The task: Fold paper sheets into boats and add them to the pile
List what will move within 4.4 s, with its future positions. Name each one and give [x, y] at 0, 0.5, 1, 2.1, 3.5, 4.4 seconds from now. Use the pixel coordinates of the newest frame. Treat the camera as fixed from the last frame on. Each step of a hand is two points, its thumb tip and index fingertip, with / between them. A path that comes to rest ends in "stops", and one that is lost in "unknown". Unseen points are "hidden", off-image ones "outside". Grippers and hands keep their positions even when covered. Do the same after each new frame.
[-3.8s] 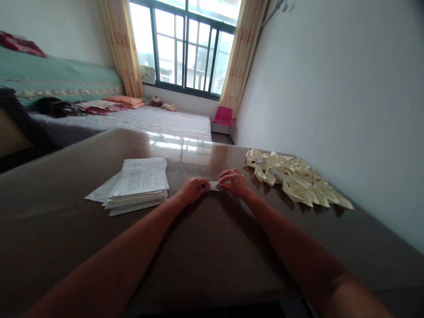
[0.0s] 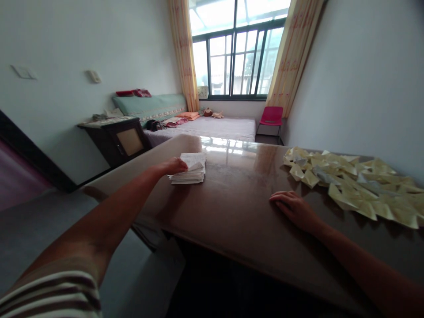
white paper sheet with writing: [191, 163] [192, 162] hidden [199, 170] [201, 172] [224, 173]
right hand: [277, 203]/[271, 201] [278, 204]/[271, 201] [262, 197]/[261, 198] [194, 167]/[193, 168] [195, 169]/[194, 170] [223, 176]/[226, 179]

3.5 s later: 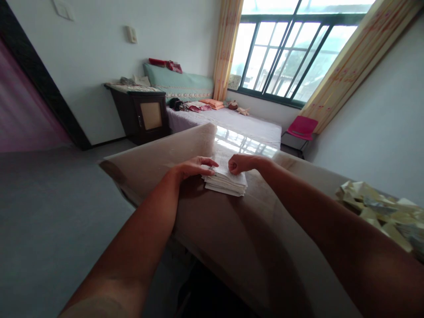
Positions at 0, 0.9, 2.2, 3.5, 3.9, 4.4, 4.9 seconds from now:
white paper sheet with writing: [227, 172] [273, 188] [292, 205] [299, 201] [299, 203] [297, 207] [296, 200]
left hand: [214, 174]/[218, 167] [247, 176]/[246, 175] [281, 201]/[283, 197] [302, 231]/[304, 225] [296, 230]/[299, 212] [284, 213]/[286, 206] [282, 205]/[286, 206]
right hand: [235, 174]/[232, 174] [283, 201]/[281, 202] [300, 203]/[299, 199] [296, 212]/[287, 200] [301, 239]/[299, 208] [316, 232]/[311, 222] [310, 217]/[307, 219]

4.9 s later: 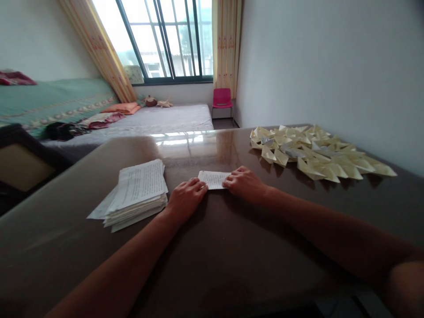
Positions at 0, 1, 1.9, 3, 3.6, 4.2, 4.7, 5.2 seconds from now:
white paper sheet with writing: [214, 180] [216, 185] [214, 185] [214, 186] [218, 183] [225, 188] [215, 187] [214, 186]
left hand: [204, 194]/[210, 191] [203, 204]/[209, 202] [219, 212]/[218, 188] [212, 209]/[212, 198] [210, 200]/[207, 192] [211, 197]/[216, 191] [214, 200]/[215, 199] [206, 201]/[213, 200]
right hand: [229, 188]/[229, 190] [222, 183]/[226, 184] [220, 183]/[220, 175] [221, 211]/[225, 190] [225, 189]/[220, 168] [221, 177]/[218, 163] [225, 205]/[222, 198] [224, 189]/[229, 192]

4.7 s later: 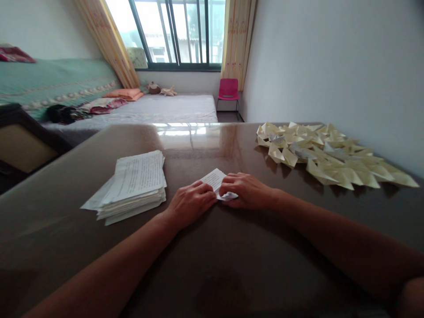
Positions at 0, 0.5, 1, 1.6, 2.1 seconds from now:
left hand: [215, 199]/[216, 198] [206, 200]/[213, 198] [208, 203]/[218, 196] [209, 203]/[219, 198] [204, 198]/[211, 194]
right hand: [227, 205]/[223, 197] [226, 188]/[231, 191] [226, 188]/[232, 190] [230, 202]/[225, 200] [236, 204]/[237, 206]

